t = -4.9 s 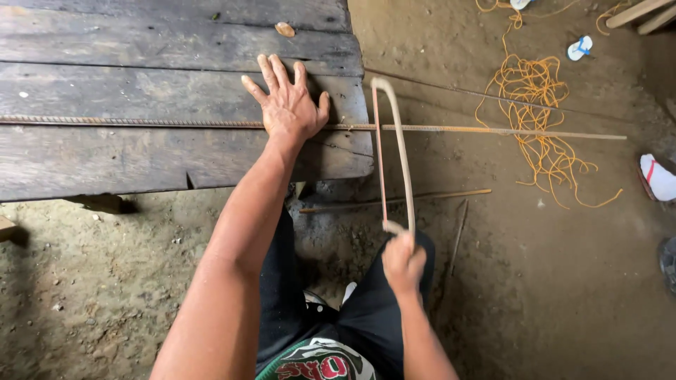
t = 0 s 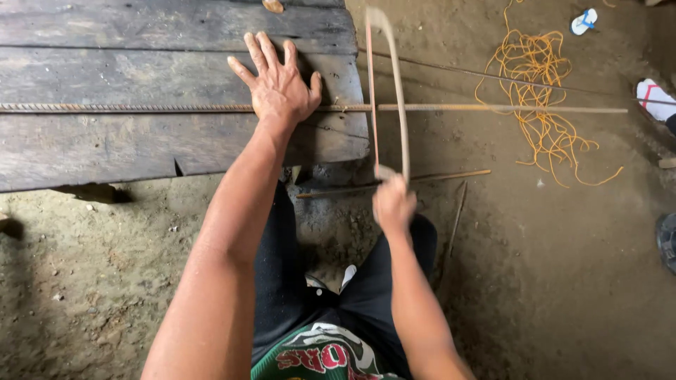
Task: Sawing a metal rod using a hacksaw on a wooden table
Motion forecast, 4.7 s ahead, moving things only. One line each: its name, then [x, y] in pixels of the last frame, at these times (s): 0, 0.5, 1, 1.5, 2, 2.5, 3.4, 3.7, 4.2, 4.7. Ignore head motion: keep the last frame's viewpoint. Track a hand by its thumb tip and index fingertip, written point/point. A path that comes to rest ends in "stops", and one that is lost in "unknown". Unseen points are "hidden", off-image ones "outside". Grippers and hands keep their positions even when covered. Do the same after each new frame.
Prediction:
hacksaw with bent rebar frame: [388, 100] [394, 163] [392, 168] [386, 100] [384, 131] [385, 76] [390, 83] [391, 86] [390, 82] [372, 74]
right hand: [404, 193]/[392, 188] [408, 246]/[403, 252] [405, 248]/[391, 243] [388, 193]/[375, 212] [383, 217]/[381, 236] [401, 154]/[374, 157] [404, 150]/[371, 170] [404, 156]/[373, 154] [408, 150]/[382, 178] [373, 160]/[376, 150]

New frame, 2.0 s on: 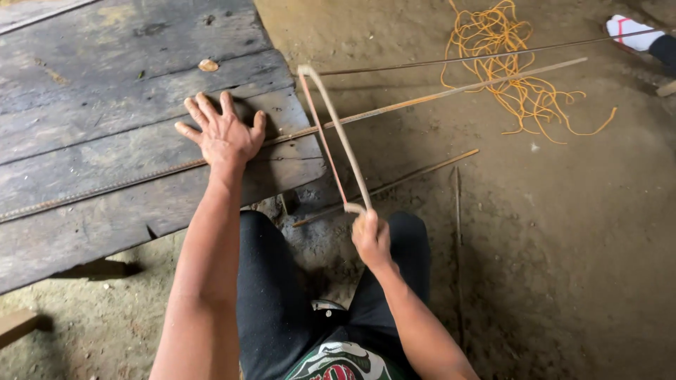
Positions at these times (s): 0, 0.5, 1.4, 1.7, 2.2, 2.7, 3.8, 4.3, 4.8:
hacksaw with bent rebar frame: [337, 142] [319, 94] [322, 99] [322, 101] [321, 97] [314, 94] [311, 95] [315, 111] [325, 140]
right hand: [358, 223]/[363, 241] [356, 159]/[334, 168] [355, 155]/[333, 182] [354, 161]/[328, 167] [358, 154]/[344, 186] [340, 171]/[341, 161] [330, 166]/[329, 181] [336, 187]/[344, 179] [359, 211]/[356, 204]

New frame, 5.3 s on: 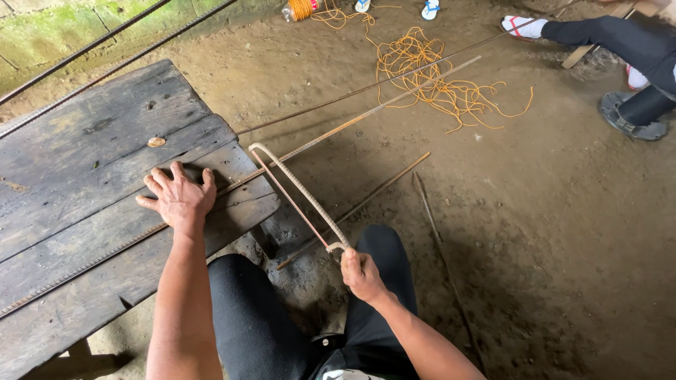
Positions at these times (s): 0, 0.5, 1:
hacksaw with bent rebar frame: [300, 199] [257, 145] [305, 186]
right hand: [358, 258]/[349, 255] [304, 199]/[309, 206] [346, 247]/[352, 255]

